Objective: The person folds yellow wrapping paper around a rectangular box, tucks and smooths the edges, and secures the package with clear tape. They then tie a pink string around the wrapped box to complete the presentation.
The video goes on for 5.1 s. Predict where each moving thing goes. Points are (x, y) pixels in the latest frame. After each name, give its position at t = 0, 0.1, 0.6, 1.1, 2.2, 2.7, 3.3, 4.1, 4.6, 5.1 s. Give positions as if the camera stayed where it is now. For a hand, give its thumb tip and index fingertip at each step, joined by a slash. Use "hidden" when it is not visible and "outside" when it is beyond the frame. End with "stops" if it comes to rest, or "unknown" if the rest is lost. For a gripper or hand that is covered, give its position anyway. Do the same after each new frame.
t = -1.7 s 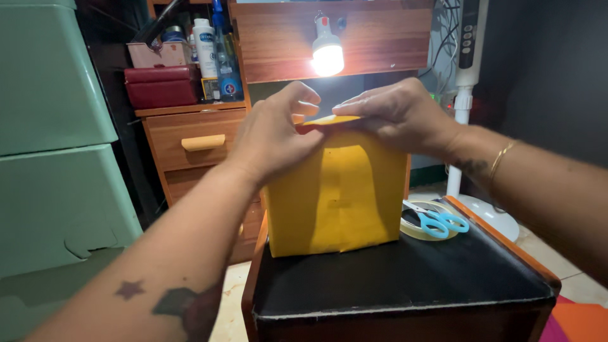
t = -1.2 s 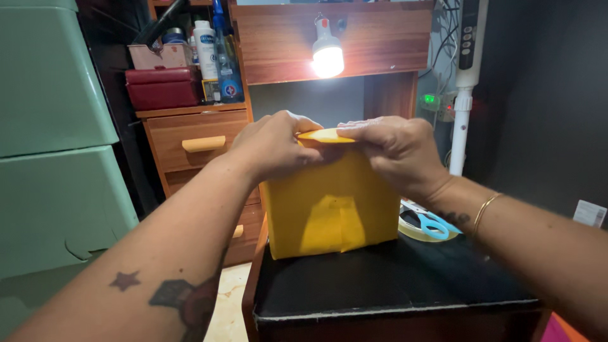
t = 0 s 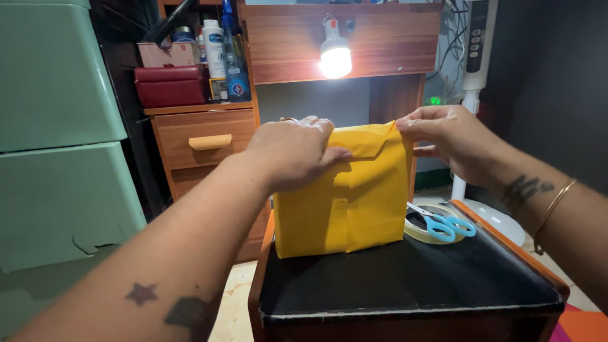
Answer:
left hand: (350, 155)/(323, 136) (352, 157)/(324, 136) (319, 117)/(279, 102) (289, 160)/(288, 147) (316, 110)/(314, 116) (319, 112)/(300, 123) (334, 112)/(325, 124) (343, 135)/(330, 144) (327, 129)/(316, 136) (325, 129)/(283, 101)
right hand: (403, 122)/(398, 130) (399, 123)/(392, 135) (396, 134)/(397, 133) (418, 128)/(397, 132) (379, 101)/(371, 115) (371, 112)/(369, 119) (365, 112)/(370, 132) (370, 124)/(371, 138) (375, 122)/(371, 132) (376, 130)/(375, 134)

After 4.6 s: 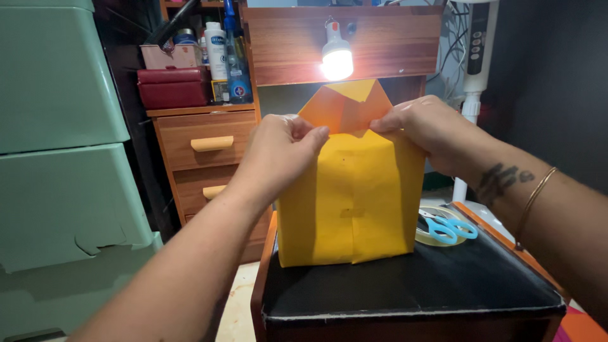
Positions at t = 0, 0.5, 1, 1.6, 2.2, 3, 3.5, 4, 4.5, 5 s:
left hand: (327, 129)/(316, 136) (325, 129)/(283, 101) (322, 132)/(309, 136) (298, 136)/(293, 134) (308, 142)/(329, 123) (337, 144)/(351, 129) (327, 145)/(350, 135) (329, 148)/(351, 142) (332, 162)/(352, 146) (333, 164)/(349, 146)
right hand: (374, 122)/(370, 132) (375, 130)/(375, 134) (376, 128)/(396, 113) (377, 129)/(377, 121) (400, 134)/(419, 126) (402, 131)/(395, 130) (411, 136)/(398, 137) (385, 156)/(376, 140) (374, 166)/(360, 151) (377, 166)/(361, 156)

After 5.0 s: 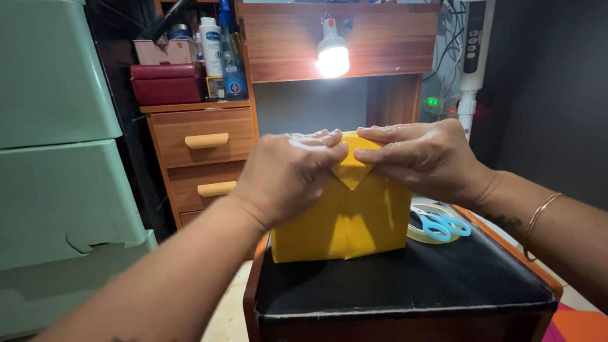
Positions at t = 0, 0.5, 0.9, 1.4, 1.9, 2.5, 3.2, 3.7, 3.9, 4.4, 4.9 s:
box wrapped in yellow paper: (340, 199) (341, 198) (342, 198) (342, 198) (341, 197) (305, 160) (337, 184) (332, 191) (325, 194) (288, 196) (306, 209)
left hand: (330, 164)/(347, 146) (314, 167)/(324, 139) (323, 143)/(336, 133) (318, 148)/(336, 129) (353, 157)/(324, 142) (269, 127)/(269, 158) (303, 208)/(291, 188) (292, 181)/(296, 190) (289, 176)/(294, 193) (290, 158)/(264, 152) (276, 173)/(280, 193)
right hand: (374, 166)/(358, 156) (374, 155)/(365, 142) (361, 154)/(353, 136) (361, 158)/(362, 154) (361, 174)/(363, 169) (384, 173)/(397, 160) (351, 190)/(363, 145) (353, 176)/(356, 175) (367, 168)/(371, 176) (464, 165)/(466, 163) (515, 201)/(518, 202)

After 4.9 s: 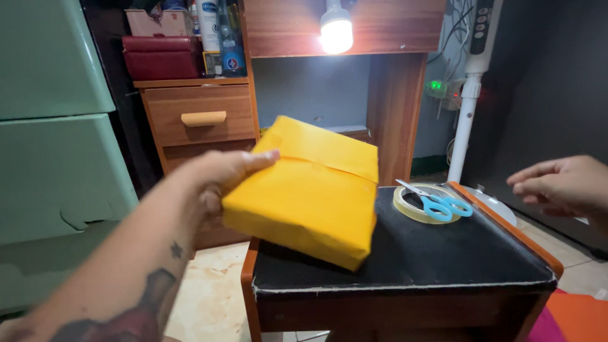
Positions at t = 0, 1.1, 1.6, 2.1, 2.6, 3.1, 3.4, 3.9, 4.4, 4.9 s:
box wrapped in yellow paper: (306, 191) (330, 185) (330, 187) (330, 184) (332, 183) (330, 184) (332, 188) (326, 190) stops
piece of clear tape: hidden (287, 154) (290, 163) (293, 167) hidden hidden hidden hidden hidden hidden
piece of clear tape: hidden hidden hidden hidden hidden (482, 184) (434, 184) (303, 184) (299, 194) hidden
left hand: (277, 154)/(280, 175) (310, 166)/(305, 174) (312, 177)/(310, 179) (311, 180)/(302, 182) (293, 164)/(298, 180) (284, 164)/(290, 179) (284, 165)/(287, 178) (283, 168)/(274, 179) (293, 174)/(281, 178) (299, 173)/(289, 171)
right hand: (514, 187)/(516, 189) (297, 148)/(309, 156) (299, 159)/(307, 165) (295, 169)/(331, 133) (469, 147)/(473, 142) (492, 173)/(495, 179) (397, 160)/(393, 153) (311, 177)/(314, 174) (303, 191)/(320, 169) (305, 188)/(334, 162)

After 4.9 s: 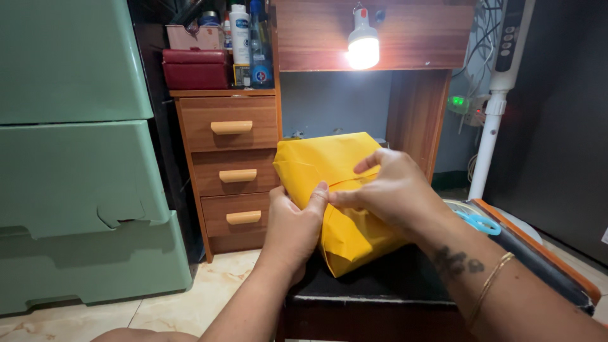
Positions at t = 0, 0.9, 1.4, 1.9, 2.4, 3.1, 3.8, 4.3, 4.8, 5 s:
box wrapped in yellow paper: (347, 199) (365, 101) (374, 218) (371, 229) (369, 226) (381, 207) (375, 225) stops
left hand: (324, 182)/(313, 179) (341, 158)/(322, 100) (385, 239)/(366, 218) (351, 207)/(346, 186) (315, 202)/(313, 195) (346, 187)/(314, 174) (386, 191)/(366, 157) (439, 230)/(405, 199) (447, 236)/(413, 184) (462, 201)/(435, 159)
right hand: (329, 196)/(358, 173) (461, 160)/(471, 160) (431, 201)/(441, 206) (365, 202)/(354, 193) (402, 197)/(405, 199) (419, 218)/(434, 181) (474, 188)/(457, 190) outside/(604, 187) unknown

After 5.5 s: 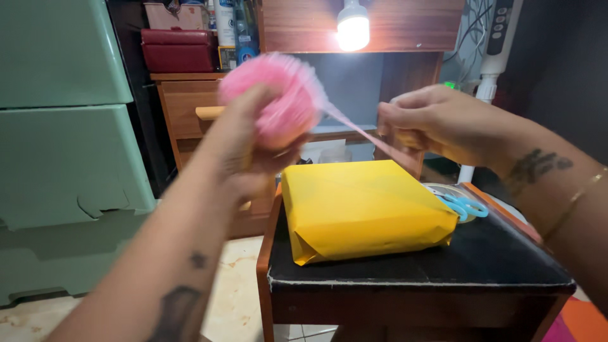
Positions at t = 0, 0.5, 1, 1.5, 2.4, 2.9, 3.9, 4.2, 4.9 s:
box wrapped in yellow paper: (364, 208) (364, 208) (364, 208) (364, 208) (364, 208) (368, 210) (364, 190) (366, 195) (363, 202)
ball of pink yarn: (272, 99) (213, 146) (225, 222) (261, 218) (250, 320) stops
left hand: (284, 95)/(288, 98) (220, 133)/(231, 136) (235, 220)/(234, 212) (298, 190)/(282, 204) (337, 160)/(333, 177) (287, 166)/(281, 177) (262, 110)/(274, 124) (274, 136)/(284, 145) (297, 151)/(282, 184)
right hand: (378, 114)/(378, 139) (355, 165)/(359, 176) (393, 103)/(381, 130) (387, 127)/(388, 150) (385, 150)/(387, 156) (392, 158)/(399, 171) (425, 92)/(413, 106) (411, 135)/(395, 143) (433, 171)/(447, 192)

